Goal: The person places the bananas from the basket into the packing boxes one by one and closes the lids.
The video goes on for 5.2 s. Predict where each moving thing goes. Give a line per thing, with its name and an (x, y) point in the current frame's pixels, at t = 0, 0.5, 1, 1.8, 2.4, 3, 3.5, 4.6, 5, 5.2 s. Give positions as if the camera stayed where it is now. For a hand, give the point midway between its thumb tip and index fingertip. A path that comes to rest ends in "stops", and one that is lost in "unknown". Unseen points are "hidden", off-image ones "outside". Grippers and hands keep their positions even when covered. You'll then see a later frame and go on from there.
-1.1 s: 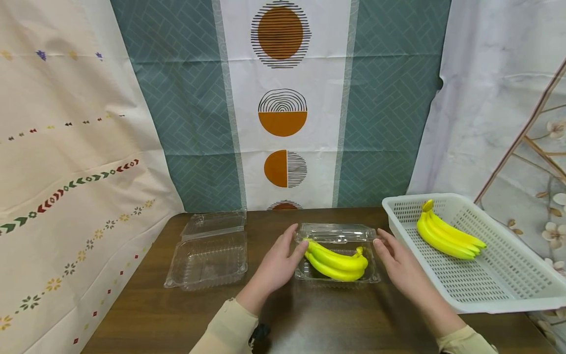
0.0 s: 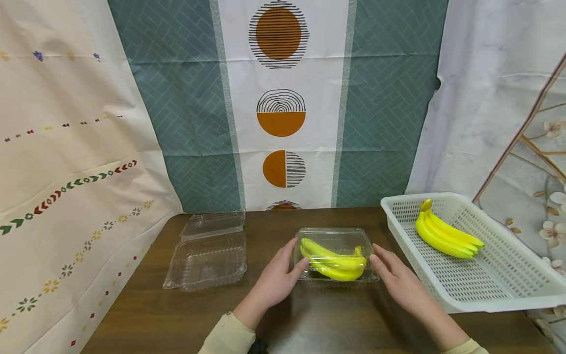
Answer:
left hand: (300, 249) (301, 253) (299, 256) (293, 259) (294, 269) (293, 276) stops
right hand: (370, 251) (368, 255) (368, 257) (371, 262) (373, 266) (371, 276) (372, 281) stops

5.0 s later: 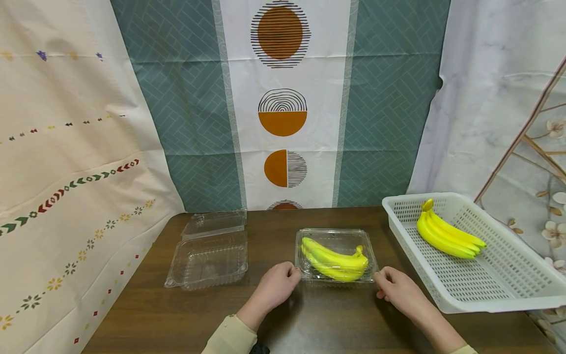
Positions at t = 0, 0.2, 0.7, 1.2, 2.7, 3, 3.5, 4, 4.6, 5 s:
clear plastic clamshell box: (337, 257) (336, 257) (336, 255) (336, 255) (335, 254) (335, 254) (336, 252) (338, 249) (339, 243) (341, 238)
bunch of yellow bananas: (335, 264) (335, 264) (335, 264) (335, 264) (334, 261) (334, 261) (335, 259) (337, 255) (338, 249) (340, 244)
right hand: (376, 281) (376, 282) (373, 276) (374, 264) (354, 282) (354, 283) (355, 280) (356, 272) (356, 264) (357, 258)

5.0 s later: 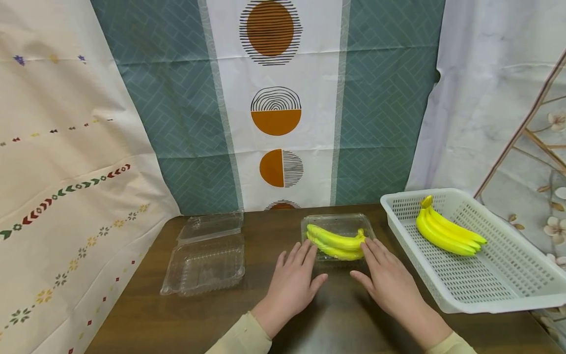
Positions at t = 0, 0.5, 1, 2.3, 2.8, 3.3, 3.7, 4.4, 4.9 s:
clear plastic clamshell box: (339, 239) (340, 232) (339, 226) (337, 214) (339, 214) stops
bunch of yellow bananas: (338, 245) (339, 238) (338, 231) (336, 219) stops
right hand: (355, 259) (356, 250) (356, 243) (359, 229) (359, 227) (358, 227) (357, 226) (357, 226) (351, 231)

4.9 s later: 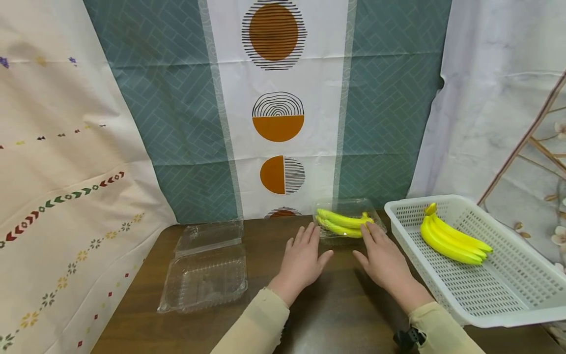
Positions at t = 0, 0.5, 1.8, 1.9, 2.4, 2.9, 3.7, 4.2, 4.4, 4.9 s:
right hand: (357, 239) (345, 245) (298, 259) (294, 261) (280, 267) (268, 273) (250, 286) (241, 290) (239, 295) (239, 301)

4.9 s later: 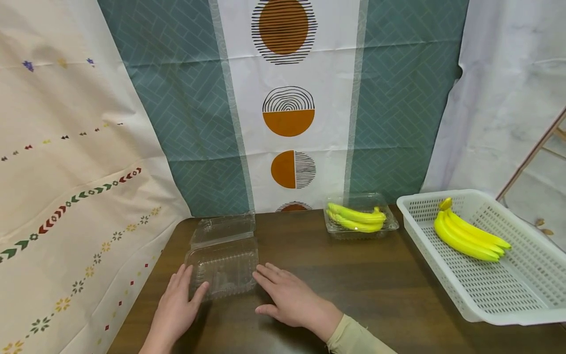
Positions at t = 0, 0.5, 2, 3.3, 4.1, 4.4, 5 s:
clear plastic clamshell box: (222, 256) (223, 257) (238, 257) (266, 252) (280, 250) stops
left hand: (197, 276) (197, 276) (214, 274) (246, 270) (260, 267) (257, 268) (253, 266)

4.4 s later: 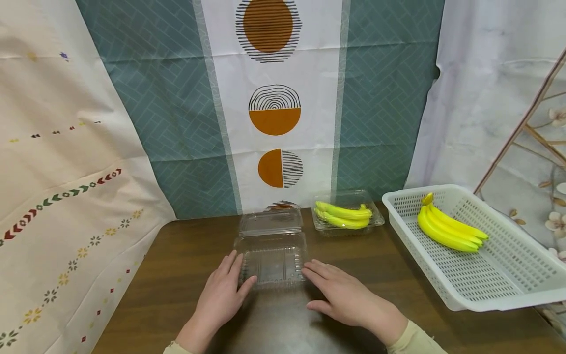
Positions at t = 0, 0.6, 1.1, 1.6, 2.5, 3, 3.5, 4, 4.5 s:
right hand: (301, 288) (303, 288) (304, 289) (303, 288) (326, 268) (348, 258) (377, 240) (400, 230) (416, 222)

